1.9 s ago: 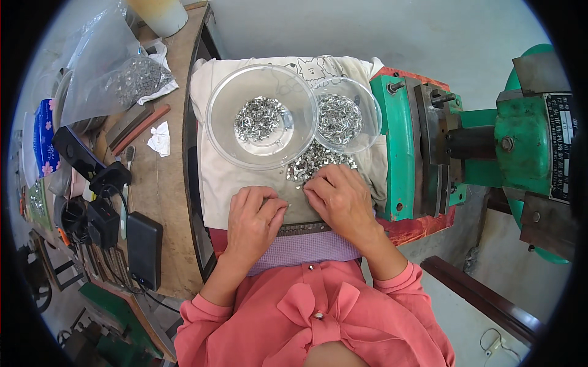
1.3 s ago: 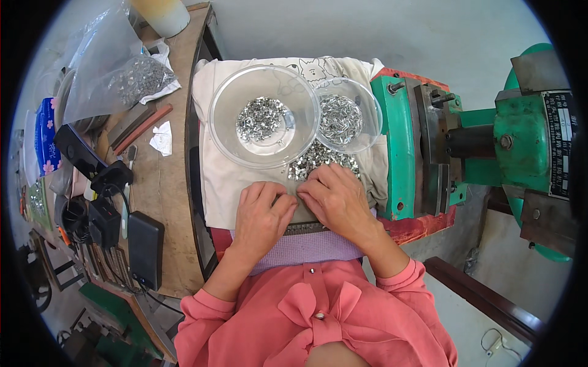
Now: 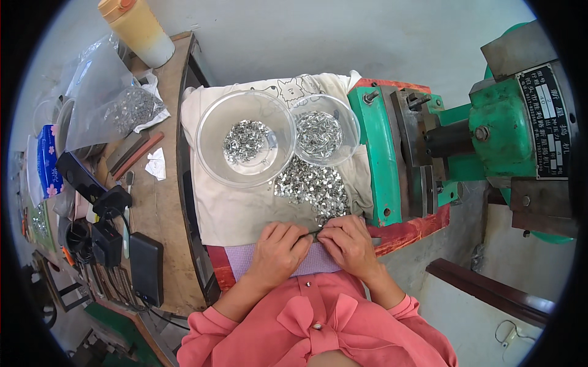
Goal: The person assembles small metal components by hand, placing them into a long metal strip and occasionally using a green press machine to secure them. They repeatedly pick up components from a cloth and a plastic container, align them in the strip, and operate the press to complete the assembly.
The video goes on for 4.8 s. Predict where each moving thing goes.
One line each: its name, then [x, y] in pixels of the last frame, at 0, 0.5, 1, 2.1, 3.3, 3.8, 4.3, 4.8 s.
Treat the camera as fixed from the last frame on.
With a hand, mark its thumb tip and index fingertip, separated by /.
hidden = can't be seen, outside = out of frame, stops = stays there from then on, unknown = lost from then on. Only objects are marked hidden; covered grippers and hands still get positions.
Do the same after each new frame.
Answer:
dark slotted metal strip: [311, 235] [312, 236] [306, 239] [298, 241] [304, 240] [298, 239] [295, 241] [301, 240]
left hand: [308, 243]/[307, 239] [306, 245]/[304, 238] [300, 248]/[297, 240] [294, 250]/[293, 238] [302, 249]/[298, 239] [287, 250]/[282, 236] [281, 253]/[277, 245] [293, 248]/[293, 243]
right hand: [323, 240]/[324, 235] [325, 238]/[327, 232] [319, 246]/[318, 239] [300, 210]/[303, 206] [316, 244]/[317, 238] [322, 242]/[323, 237] [318, 245]/[318, 238] [319, 246]/[317, 240]

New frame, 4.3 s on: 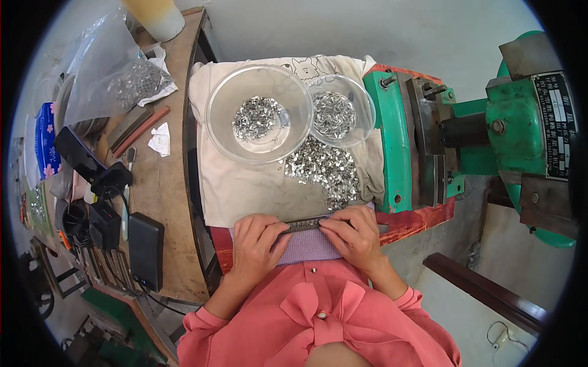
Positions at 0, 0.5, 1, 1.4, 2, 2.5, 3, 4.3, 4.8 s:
dark slotted metal strip: [302, 225] [309, 223] [293, 226] [296, 226] [300, 225] [300, 229] [289, 244] [298, 235] [301, 236]
left hand: [287, 236]/[284, 228] [299, 232]/[300, 227] [273, 228]/[270, 218] [264, 229]/[263, 220] [273, 234]/[270, 229] [282, 243]/[279, 231] [278, 255]/[274, 245] [280, 247]/[276, 236] [281, 244]/[280, 239]
right hand: [325, 229]/[326, 222] [326, 231]/[326, 224] [319, 227]/[318, 221] [313, 204]/[312, 198] [342, 156]/[345, 153] [316, 199]/[318, 193] [285, 221]/[286, 214] [357, 133]/[359, 129] [328, 230]/[328, 225]

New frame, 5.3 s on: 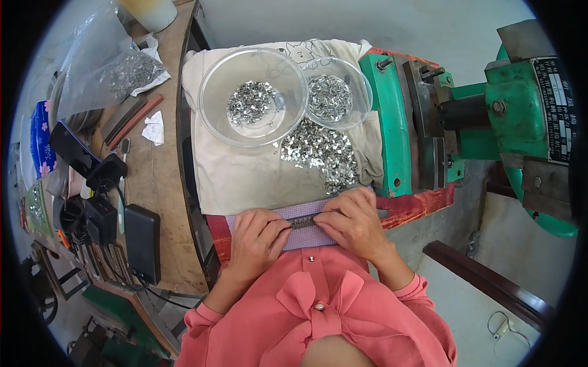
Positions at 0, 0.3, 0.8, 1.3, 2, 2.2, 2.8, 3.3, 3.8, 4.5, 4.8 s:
dark slotted metal strip: [300, 222] [308, 220] [307, 221] [291, 224] [303, 221] [297, 222] [293, 205] stops
left hand: [285, 232]/[285, 225] [293, 229]/[295, 222] [295, 227]/[295, 222] [279, 234]/[272, 223] [275, 237]/[279, 222] [270, 236]/[270, 222] [266, 219]/[264, 203] stops
right hand: [322, 223]/[322, 219] [329, 223]/[331, 218] [323, 223]/[323, 218] [308, 225]/[310, 220] [332, 220]/[334, 213] [327, 225]/[329, 213] [322, 211]/[324, 199] [321, 212]/[326, 199] [321, 213]/[327, 198] [320, 213]/[326, 199] [324, 208]/[331, 193]

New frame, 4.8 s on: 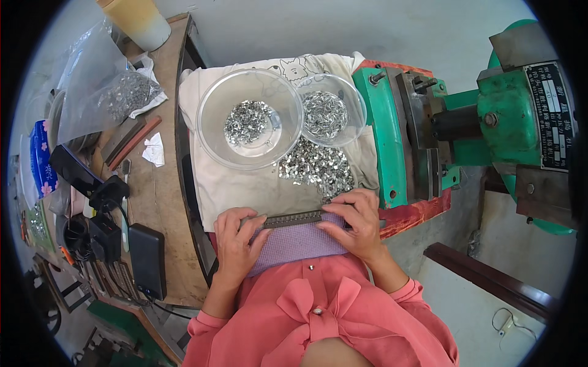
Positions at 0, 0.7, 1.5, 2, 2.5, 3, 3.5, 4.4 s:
left hand: [266, 234]/[262, 219] [268, 233]/[263, 216] [280, 229]/[278, 212] [335, 122]/[329, 102] [334, 116]/[332, 110] [329, 113]/[326, 110] [334, 118]/[334, 115] [340, 117]/[341, 113]
right hand: [323, 221]/[329, 208] [313, 119]/[315, 107] [317, 112]/[320, 112] [345, 108]/[339, 109] [345, 108]/[338, 110] [345, 107]/[334, 100] [342, 109]/[333, 106] [349, 109]/[344, 107]

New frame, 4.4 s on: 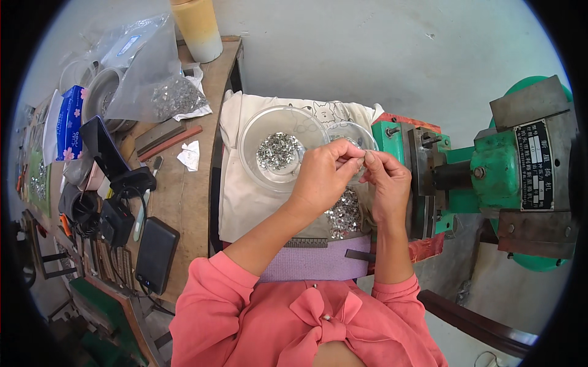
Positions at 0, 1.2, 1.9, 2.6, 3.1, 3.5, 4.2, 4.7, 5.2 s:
left hand: [359, 160]/[359, 157] [274, 245]/[275, 234] [272, 253]/[272, 237] [271, 252]/[264, 240] [276, 251]/[269, 241] stops
right hand: [366, 154]/[362, 153] [305, 227]/[308, 225] [312, 227]/[316, 223] [304, 233]/[308, 227] [279, 240]/[282, 236] [279, 241]/[281, 235] [281, 241]/[284, 235] [288, 242]/[292, 236] [291, 244]/[295, 237]

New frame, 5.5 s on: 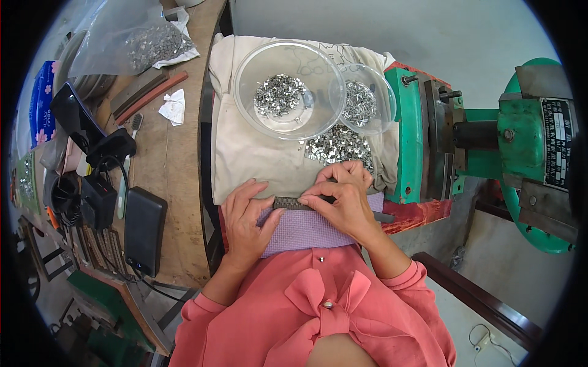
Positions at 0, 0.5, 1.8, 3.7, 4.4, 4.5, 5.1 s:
right hand: [302, 204]/[307, 196] [305, 204]/[310, 196] [310, 205]/[317, 198] [319, 205]/[321, 197] [324, 198]/[324, 192] [335, 186]/[334, 179] [353, 115]/[355, 113]

